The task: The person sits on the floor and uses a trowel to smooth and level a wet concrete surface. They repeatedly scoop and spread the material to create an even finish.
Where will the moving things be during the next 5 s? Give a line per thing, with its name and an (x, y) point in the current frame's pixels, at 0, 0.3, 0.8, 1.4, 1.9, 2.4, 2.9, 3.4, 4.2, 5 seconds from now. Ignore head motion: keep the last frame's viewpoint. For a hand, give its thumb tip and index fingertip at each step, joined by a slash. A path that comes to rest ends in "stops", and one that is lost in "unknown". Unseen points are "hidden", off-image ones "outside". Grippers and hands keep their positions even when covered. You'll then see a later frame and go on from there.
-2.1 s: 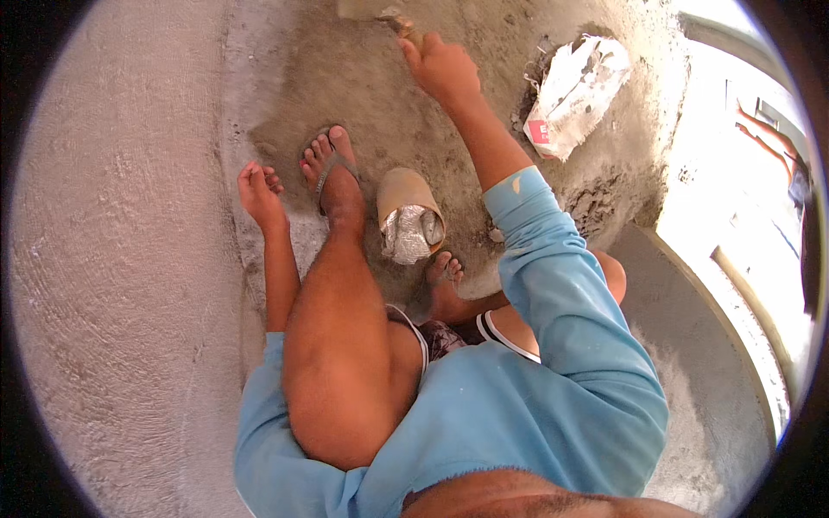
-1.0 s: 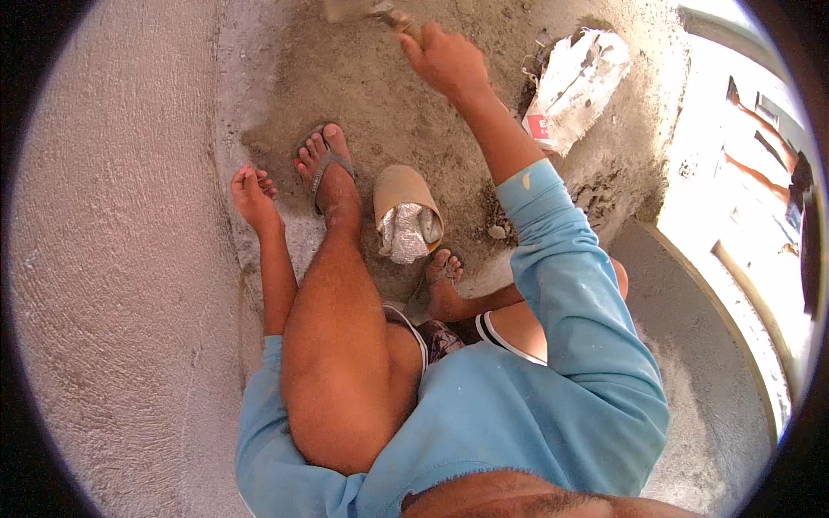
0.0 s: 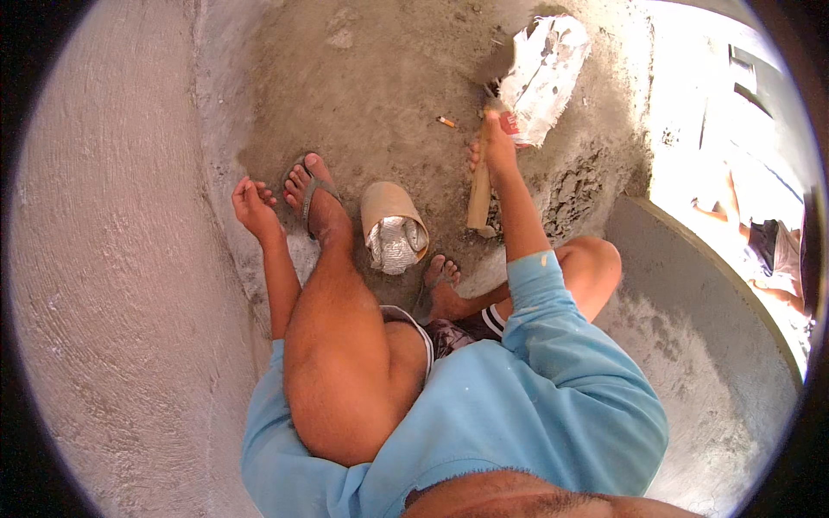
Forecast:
wooden-handled steel trowel: (491, 114) (456, 82) (412, 43) (416, 37) (514, 171) (441, 158) (490, 136) (485, 128) (432, 87) (467, 56)
torn flat white sack: (543, 78) (543, 78) (543, 78) (543, 78) (559, 95) (584, 108) stops
left hand: (248, 183)/(248, 178) (255, 161)/(255, 156) (252, 148)/(251, 144) (259, 133)/(258, 129) (257, 148)/(257, 143) (269, 127)/(268, 123) (264, 136)/(263, 131) (245, 159)/(244, 155) (251, 163)/(252, 161) (416, 107)/(403, 76)
right hand: (491, 113)/(475, 134) (445, 94)/(458, 106) (403, 53)/(419, 64) (407, 51)/(423, 69) (513, 172)/(501, 186) (447, 171)/(447, 187) (486, 152)/(505, 152) (490, 141)/(509, 130) (435, 96)/(443, 104) (465, 55)/(452, 61)

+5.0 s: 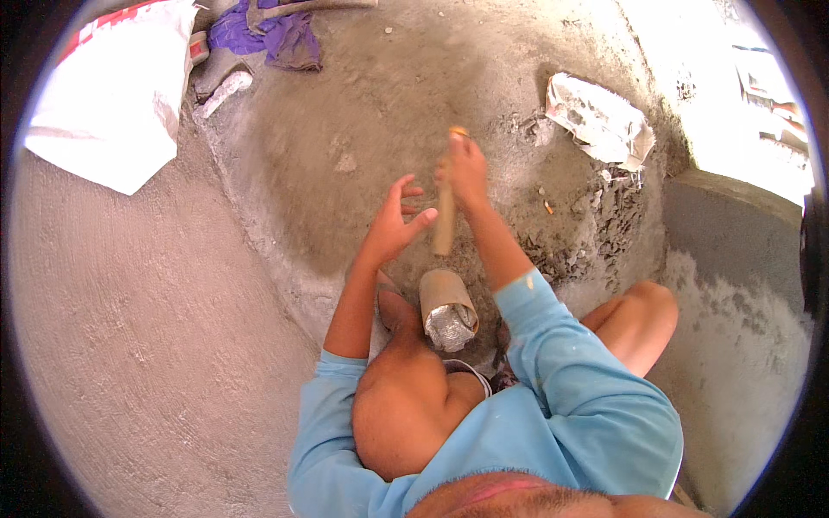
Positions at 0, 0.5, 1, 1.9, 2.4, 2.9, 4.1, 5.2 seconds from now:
wooden-handled steel trowel: (457, 133) (452, 122) (510, 187) (593, 73) outside (487, 63) (426, 65) (365, 58)
left hand: (428, 209)/(410, 180) (451, 193)/(437, 162) (467, 245)/(467, 241) (549, 141)/(533, 133) (380, 41)/(370, 45) (460, 115)/(448, 108) (390, 127)/(385, 118) (370, 125)/(359, 123)
right hand: (454, 135)/(448, 143) (447, 123)/(437, 133) (494, 180)/(484, 185) (658, 159)/(639, 148) (602, 243)/(587, 241) (589, 288)/(574, 287) (529, 306)/(522, 305) (509, 303)/(506, 302)

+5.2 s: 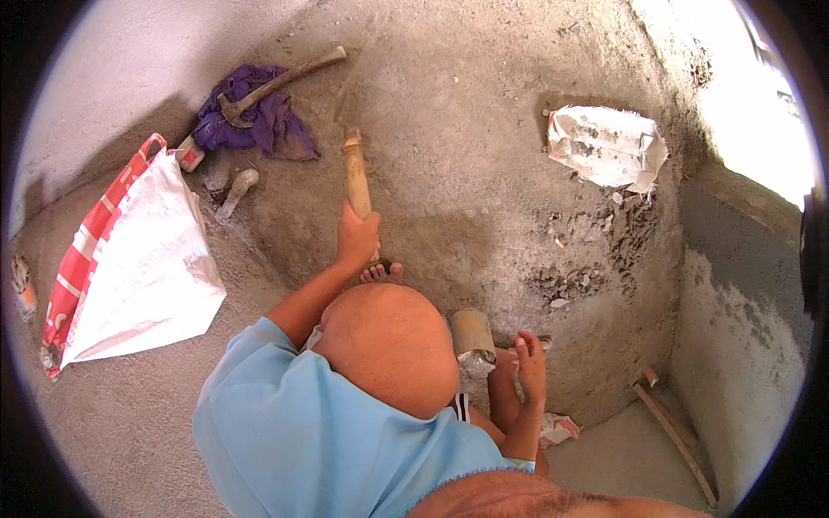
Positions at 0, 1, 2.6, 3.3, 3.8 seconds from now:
wooden-handled steel trowel: (352, 141) (473, 49) outside outside outside
left hand: (377, 214)/(367, 208) (454, 105)/(446, 103) unknown
right hand: (520, 340)/(521, 333) (558, 359)/(560, 351) outside outside outside

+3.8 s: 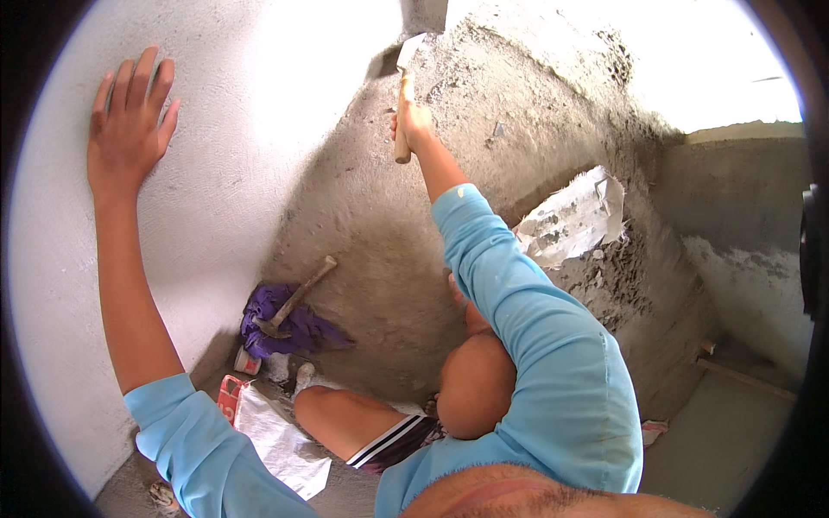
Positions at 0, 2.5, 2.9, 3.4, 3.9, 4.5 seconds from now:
wooden-handled steel trowel: (407, 78) (445, 151) (470, 158) (480, 152) (460, 98) (456, 68)
left hand: (170, 105)/(166, 61) (281, 111)/(265, 86) (482, 177)/(460, 175) (487, 171)/(470, 160) (468, 116)/(452, 110) (470, 75)/(461, 87)
right hand: (407, 100)/(401, 108) (434, 186)/(434, 191) (456, 192)/(462, 180) (458, 184)/(459, 179) (460, 186)/(458, 178) (477, 222)/(474, 222)

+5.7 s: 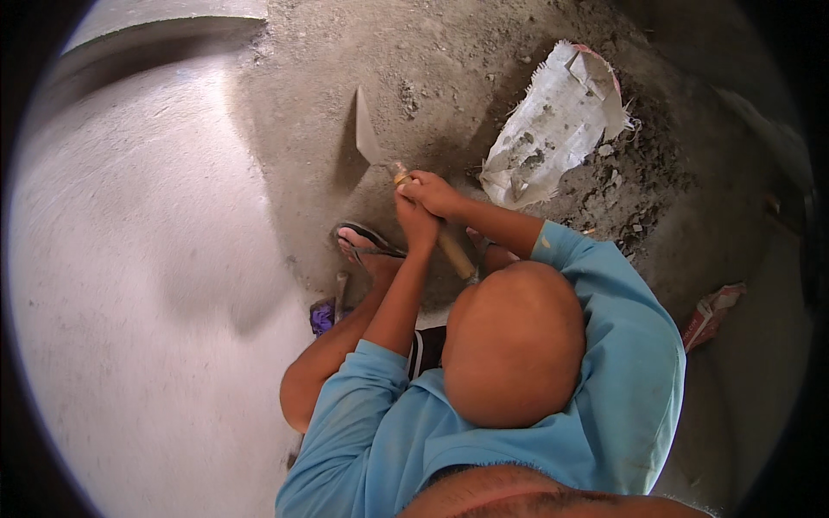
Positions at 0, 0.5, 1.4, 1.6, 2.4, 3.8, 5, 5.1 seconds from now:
wooden-handled steel trowel: (400, 175) (470, 157) (471, 91) (467, 92) (501, 77) (506, 60) (508, 52) (504, 71)
left hand: (421, 178)/(420, 179) (477, 172)/(472, 172) (389, 206)/(386, 192) (385, 208)/(383, 195) (353, 204)/(355, 191) (341, 186)/(346, 177) (336, 194)/(341, 185) (339, 194)/(343, 184)
right hand: (403, 186)/(405, 187) (463, 167)/(462, 166) (480, 104)/(497, 98) (481, 108)/(493, 93) (491, 96)/(499, 99) (495, 86)/(500, 85) (499, 84)/(506, 87) (499, 91)/(506, 93)

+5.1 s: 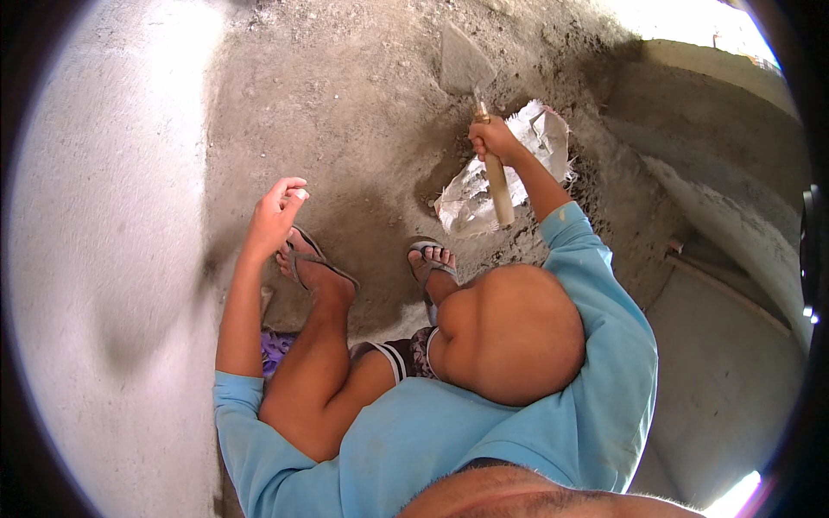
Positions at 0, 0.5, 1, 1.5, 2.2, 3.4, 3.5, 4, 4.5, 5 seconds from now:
wooden-handled steel trowel: (482, 114) (489, 107) (492, 94) (488, 107) (498, 100) (485, 93) (468, 100) (481, 92) (478, 91) (484, 113)
right hand: (471, 130)/(477, 133) (474, 127)/(479, 129) (479, 122)/(485, 124) (483, 125)/(490, 127) (481, 125)/(487, 128) (462, 113)/(468, 117) (456, 120)/(463, 122) (466, 110)/(472, 112) (468, 111)/(472, 113) (474, 128)/(480, 130)

